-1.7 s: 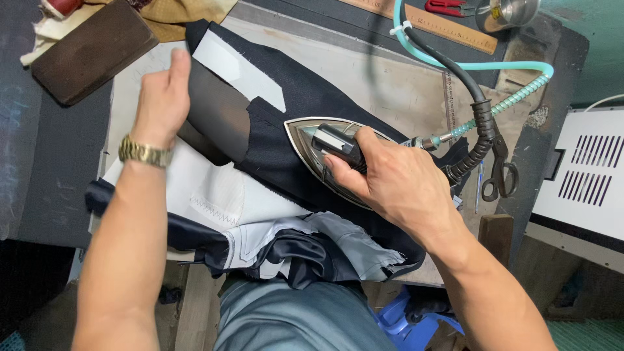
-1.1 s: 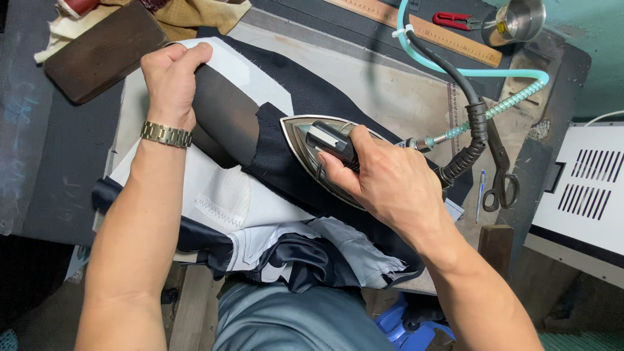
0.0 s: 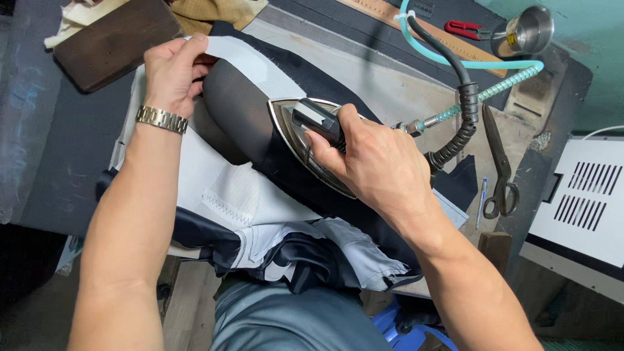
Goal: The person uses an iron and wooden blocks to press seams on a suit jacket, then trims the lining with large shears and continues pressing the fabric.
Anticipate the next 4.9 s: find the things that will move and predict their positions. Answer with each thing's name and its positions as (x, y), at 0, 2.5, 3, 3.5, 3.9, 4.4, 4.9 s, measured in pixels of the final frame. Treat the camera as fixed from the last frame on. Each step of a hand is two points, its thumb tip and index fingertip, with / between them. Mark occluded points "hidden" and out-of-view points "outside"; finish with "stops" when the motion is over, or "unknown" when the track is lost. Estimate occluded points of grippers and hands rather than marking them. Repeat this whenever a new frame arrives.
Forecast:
steam iron: (322, 144) (302, 126) (313, 155) (320, 156) (320, 154) (314, 159) (312, 158)
dark wooden pressing block: (117, 41) hidden (183, 263) (227, 251) (246, 250) (251, 246) (389, 274)
navy suit jacket: (288, 185) (298, 200) stops
right hand: (309, 138)/(355, 138) (299, 130)/(326, 115) (294, 122)/(324, 116) (291, 118)/(332, 122) (292, 116)/(330, 121) (286, 127)/(327, 123) (284, 128)/(323, 120)

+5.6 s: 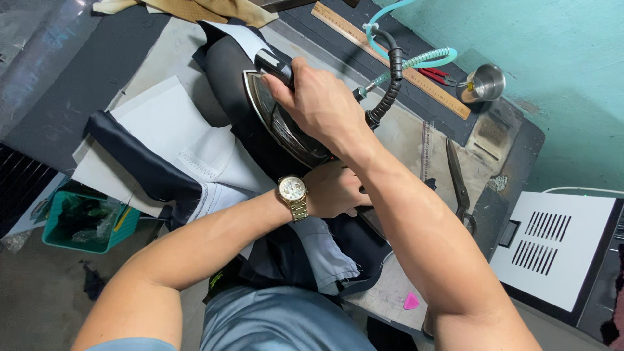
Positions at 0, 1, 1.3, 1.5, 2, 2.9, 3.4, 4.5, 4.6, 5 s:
steam iron: (288, 115) (235, 60) (205, 30) (183, 5) outside (369, 179) (372, 174) (414, 182) (414, 182) (368, 172)
dark wooden pressing block: (363, 213) (318, 168) (295, 148) (285, 136) (296, 123) (300, 123) (301, 122) (327, 81) stops
dark wooden pressing block: (431, 320) (431, 320) (431, 320) (431, 320) (431, 320) (431, 320) (431, 320) (537, 308) (429, 230) (267, 116)
left hand: (354, 200)/(372, 197) (313, 163)/(332, 156) (293, 147)/(300, 134) (284, 140)/(295, 126) (280, 144)/(311, 121) (282, 140)/(309, 122) (283, 141)/(309, 120) (346, 162)/(376, 93) (381, 252)/(445, 159) (253, 144)/(263, 104)
right hand: (266, 78)/(303, 90) (201, 7)/(241, 22) outside outside outside (381, 149)/(387, 173) (390, 131)/(408, 134) (504, 322)/(555, 326) (444, 270)/(489, 258) (391, 172)/(435, 164)

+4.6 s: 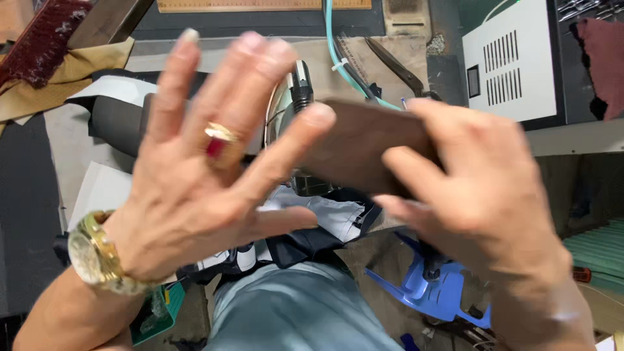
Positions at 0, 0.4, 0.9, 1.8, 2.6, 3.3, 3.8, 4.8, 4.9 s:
steam iron: (297, 122) (295, 132) (325, 140) (453, 16) (420, 29) stops
dark wooden pressing block: (156, 115) (156, 115) (156, 115) (156, 115) (242, 100) (176, 103) (168, 104) (134, 88) (134, 86)
dark wooden pressing block: (371, 148) (183, 142) (268, 168) (320, 142) (315, 139) (318, 136) (296, 128) (263, 112) (262, 111)
left hand: (317, 211)/(306, 104) (183, 182)/(167, 140) (289, 204)/(256, 174) (308, 172)/(320, 132) (238, 166)/(254, 102) (203, 147)/(222, 112) (199, 146)/(216, 109) (161, 124)/(174, 82) (160, 122)/(173, 81)
right hand: (384, 184)/(413, 149) (310, 122)/(346, 84) (324, 129)/(328, 99) outside (405, 25)/outside (276, 153)/(282, 125) (253, 145)/(251, 118) (214, 132)/(215, 103) (212, 131)/(213, 102)

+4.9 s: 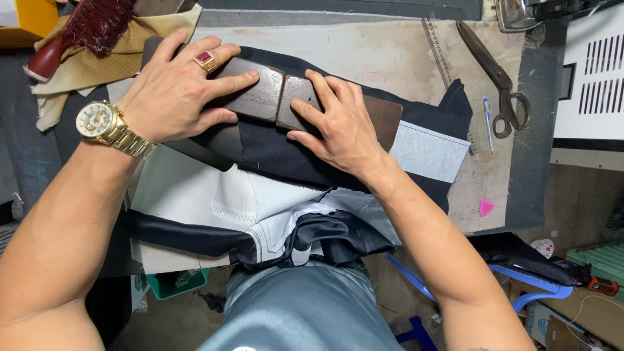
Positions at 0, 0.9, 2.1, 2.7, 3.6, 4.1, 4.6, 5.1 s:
dark wooden pressing block: (219, 84) (206, 81) stops
navy suit jacket: (288, 171) (288, 171) (306, 173) (337, 174) (442, 152) (400, 128) (294, 173) (294, 173)
left hand: (235, 120)/(255, 76) (250, 183)/(255, 171) (269, 195)/(252, 174) (419, 187)/(437, 168) (416, 196)/(419, 192) (357, 168)/(355, 162) (464, 240)/(472, 230) (366, 226)/(369, 218)
right hand: (289, 134)/(296, 103) (386, 210)/(388, 205) (463, 186)/(475, 179) (457, 175)/(464, 166) (435, 202)/(438, 189) (437, 194)/(436, 185) (494, 299)/(491, 306) outside

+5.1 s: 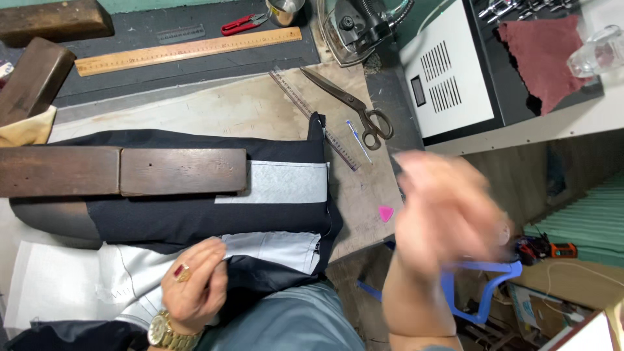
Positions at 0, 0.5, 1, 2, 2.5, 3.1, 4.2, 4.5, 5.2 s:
dark wooden pressing block: (59, 171) (59, 171) (59, 171) (51, 167) (76, 164) (65, 165) outside outside outside
dark wooden pressing block: (183, 171) (183, 171) (183, 171) (174, 167) (186, 169) (184, 166) (191, 160) (191, 160) (186, 164)
navy suit jacket: (175, 229) (175, 229) (175, 229) (175, 229) (175, 229) (175, 229) (156, 226) (154, 225) (150, 220)
clear plastic ruler: (313, 119) (317, 102) (342, 111) (341, 117) stops
left hand: (222, 260)/(224, 252) (227, 250)/(229, 242) (286, 211)/(287, 206) (137, 219)/(114, 173) (94, 196)/(117, 159) (84, 194)/(105, 157) outside outside (185, 187)/(190, 156)
right hand: (461, 232)/(421, 212) (341, 131)/(348, 113) (356, 135)/(362, 121) (194, 179)/(194, 152) (152, 196)/(152, 169) (147, 193)/(149, 167) (98, 151)/(89, 159) (88, 158)/(95, 165) (383, 317)/(394, 310)

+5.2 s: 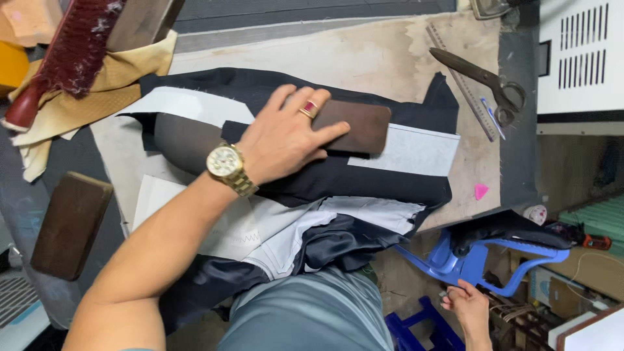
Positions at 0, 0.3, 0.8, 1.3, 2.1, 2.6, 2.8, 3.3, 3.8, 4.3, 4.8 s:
steam iron: (495, 8) (495, 8) (495, 8) (495, 8) (495, 8) (495, 8) (495, 8) (495, 8) outside (544, 1) (277, 152)
dark wooden pressing block: (336, 127) (247, 66) (50, 171) (57, 218) (57, 218) (57, 218) (57, 218) (57, 218) (57, 218) (57, 218) (54, 210)
navy suit jacket: (297, 185) (297, 185) (297, 185) (293, 181) (290, 155) (293, 156) (300, 158) stops
left hand: (323, 149)/(342, 119) (238, 106)/(241, 65) (91, 192)/(51, 176) (121, 158)/(147, 160) (140, 129)/(151, 127) (157, 169)/(156, 155) (219, 142)/(211, 123) (283, 142)/(263, 103) (206, 251)/(187, 244) (141, 285)/(116, 282) (97, 216)/(39, 202)
right hand: (450, 289)/(458, 283) (479, 259)/(487, 257) (485, 188)/(478, 187) (459, 142)/(426, 142) (462, 115)/(464, 121) (464, 134)/(460, 142) (468, 125)/(485, 116) (427, 122)/(439, 98) outside outside (273, 142)/(307, 120)

